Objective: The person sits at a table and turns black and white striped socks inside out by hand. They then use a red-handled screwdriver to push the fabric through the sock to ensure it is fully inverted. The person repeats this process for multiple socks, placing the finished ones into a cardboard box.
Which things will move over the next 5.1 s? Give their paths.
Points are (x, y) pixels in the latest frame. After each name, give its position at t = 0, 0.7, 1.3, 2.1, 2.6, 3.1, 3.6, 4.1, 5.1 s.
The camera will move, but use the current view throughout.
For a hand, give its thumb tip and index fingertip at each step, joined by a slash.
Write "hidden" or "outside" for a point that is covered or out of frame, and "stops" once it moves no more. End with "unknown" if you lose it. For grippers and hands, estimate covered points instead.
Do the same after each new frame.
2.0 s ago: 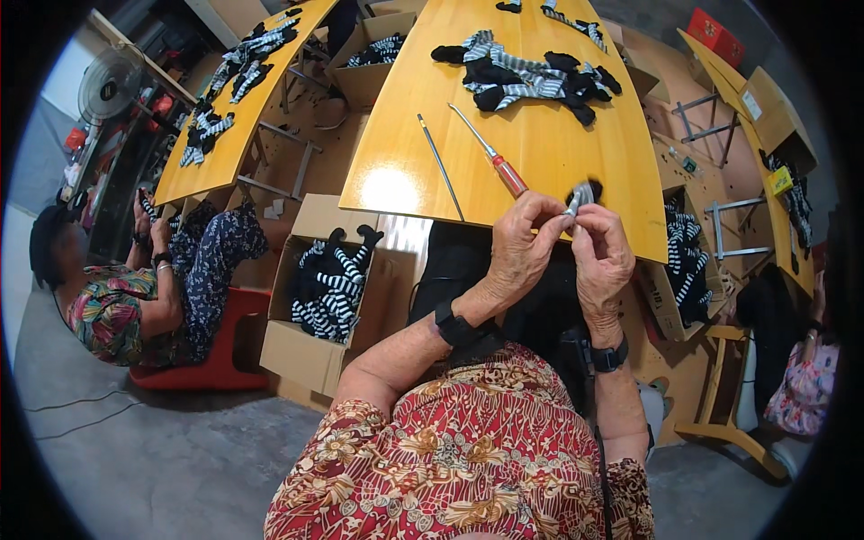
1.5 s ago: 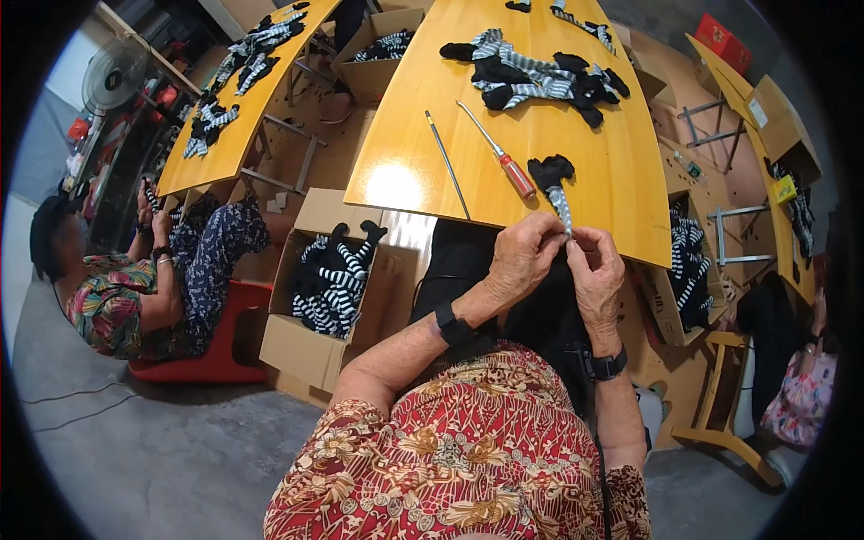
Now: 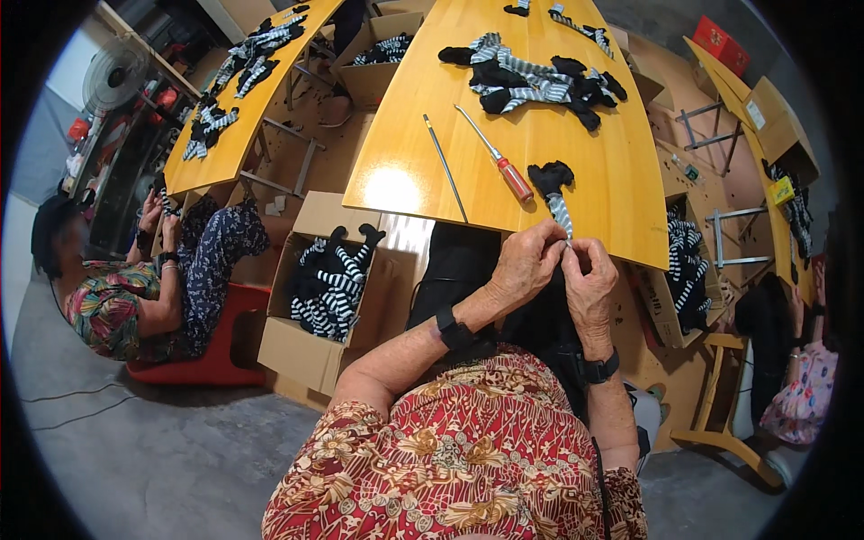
black and white striped sock: (555, 200) (561, 198) (567, 208) (580, 216) (578, 213) (578, 214) (573, 216) (582, 214) (583, 241)
left hand: (561, 244)/(559, 236) (561, 241)/(560, 236) (564, 226)/(564, 227) (571, 238)/(569, 239) (576, 222)/(576, 227) (560, 214)/(563, 218) (568, 215)/(565, 221) (578, 226)/(576, 223) (578, 237)/(574, 239)
right hand: (572, 250)/(576, 248) (591, 239)/(593, 237) (585, 234)/(579, 233) (581, 247)/(581, 251) (595, 226)/(590, 227) (586, 228)/(586, 233) (593, 228)/(593, 228) (592, 217)/(590, 218) (591, 236)/(590, 233)

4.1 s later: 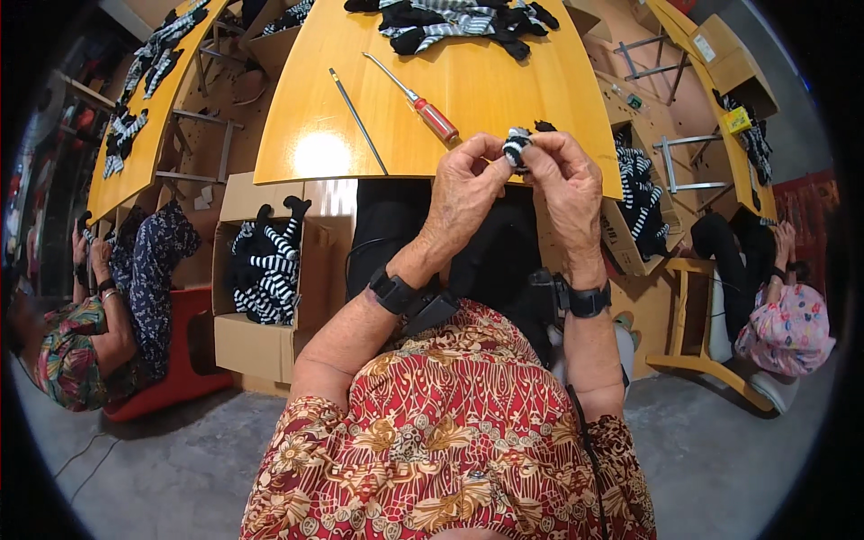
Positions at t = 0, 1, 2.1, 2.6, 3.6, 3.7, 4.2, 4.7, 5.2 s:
black and white striped sock: (517, 146) (523, 176) (520, 180) (509, 183) (507, 171) (504, 169) (509, 176) (511, 184) (512, 185)
left hand: (514, 160)/(512, 157) (516, 172)/(512, 175) (512, 174)/(510, 173) (501, 170)/(502, 165) (494, 177)/(491, 174) (494, 174)/(493, 170) (506, 186)/(510, 180) (505, 192)/(512, 190) (506, 199)/(508, 197)
right hand: (529, 148)/(528, 150) (531, 170)/(530, 166) (536, 178)/(535, 173) (526, 177)/(527, 176) (520, 171)/(520, 168) (515, 171)/(516, 170) (520, 175)/(523, 172) (524, 169)/(525, 169) (526, 185)/(525, 185)

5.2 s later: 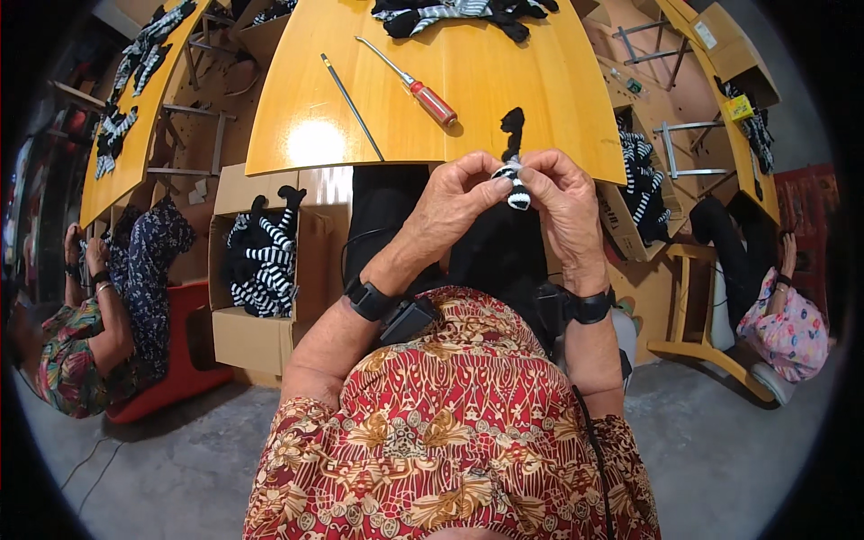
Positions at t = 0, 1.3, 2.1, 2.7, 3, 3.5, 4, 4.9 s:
left hand: (508, 186)/(510, 182) (494, 178)/(495, 175) (513, 173)/(518, 178) (499, 164)/(500, 152) (509, 172)/(510, 163) (496, 153)/(486, 146) (508, 161)/(513, 153) (487, 164)/(489, 164)
right hand: (528, 170)/(528, 170) (527, 174)/(527, 173) (534, 168)/(533, 169) (522, 166)/(522, 169) (526, 154)/(525, 160) (522, 156)/(520, 164) (528, 145)/(523, 155) (513, 162)/(508, 170)

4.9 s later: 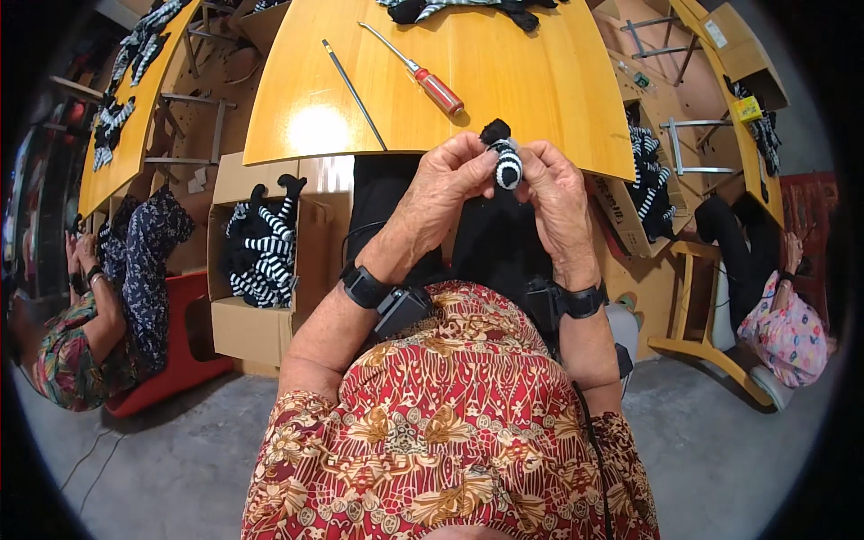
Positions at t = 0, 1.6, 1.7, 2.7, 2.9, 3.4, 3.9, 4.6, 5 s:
black and white striped sock: (505, 161) (514, 158) (515, 157) (490, 164) (494, 171) (514, 171) (514, 161) (502, 170) (502, 180)
left hand: (494, 155)/(496, 155) (492, 148)/(491, 146) (492, 150)/(490, 148) (478, 143)/(480, 147) (478, 147)/(481, 149) (495, 152)/(497, 150) (495, 142)/(497, 144) (489, 148)/(485, 149) (491, 156)/(489, 155)
right hand: (522, 154)/(515, 162) (526, 156)/(523, 159) (530, 154)/(526, 155) (516, 165)/(528, 159) (511, 166)/(515, 153) (526, 158)/(525, 153) (528, 149)/(530, 147) (516, 149)/(513, 153) (514, 150)/(509, 156)

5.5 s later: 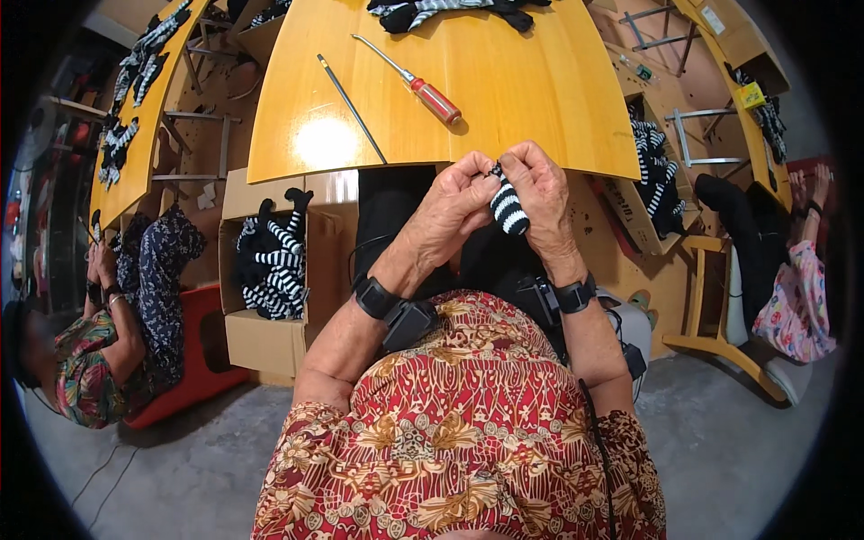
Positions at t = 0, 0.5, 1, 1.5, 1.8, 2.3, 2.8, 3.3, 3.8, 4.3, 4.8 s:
black and white striped sock: (506, 204) (501, 195) (494, 203) (487, 186) (490, 194) (518, 178) (508, 186) (492, 184) (506, 225) (482, 200) (495, 215)
left hand: (495, 176)/(497, 172) (488, 163)/(492, 163) (492, 166)/(489, 158) (478, 162)/(484, 155) (483, 162)/(486, 156) (494, 177)/(487, 130) (490, 176)/(485, 132) (474, 166)/(473, 135) (507, 244)/(503, 148) (469, 181)/(471, 137) (487, 212)/(486, 136)
right hand: (505, 158)/(505, 169) (500, 140)/(507, 133) (503, 173)/(505, 176) (514, 167)/(516, 164) (500, 164)/(503, 168) (514, 169)/(509, 163) (506, 163)/(518, 172) (497, 159)/(502, 172) (492, 167)/(495, 172) (485, 158)/(490, 182) (483, 155)/(487, 170)

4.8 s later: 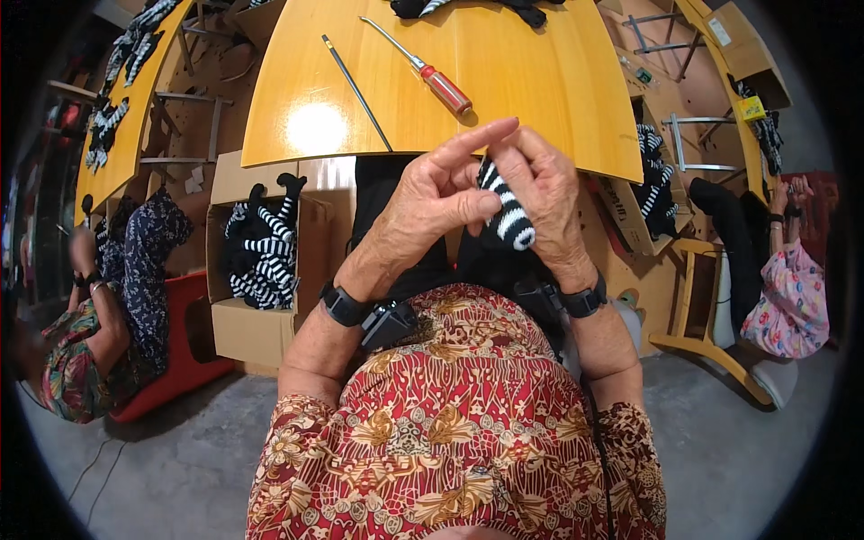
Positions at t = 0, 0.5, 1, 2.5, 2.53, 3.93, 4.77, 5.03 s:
black and white striped sock: (508, 209) (524, 210) (496, 198) (489, 168) (491, 170) (505, 215) (536, 242) (557, 273)
left hand: (504, 206)/(503, 128) (503, 206)/(516, 146) (484, 178)/(477, 121) (484, 182)/(478, 124) (483, 181)/(476, 125) (495, 188)/(484, 120) (513, 274)/(493, 127) (528, 302)/(561, 208)
right hand: (498, 147)/(500, 164) (475, 183)/(478, 176) (490, 159)/(476, 156) (491, 185)/(505, 147) (489, 187)/(502, 149) (507, 187)/(498, 175) (521, 196)/(513, 189) (498, 235)/(502, 217)

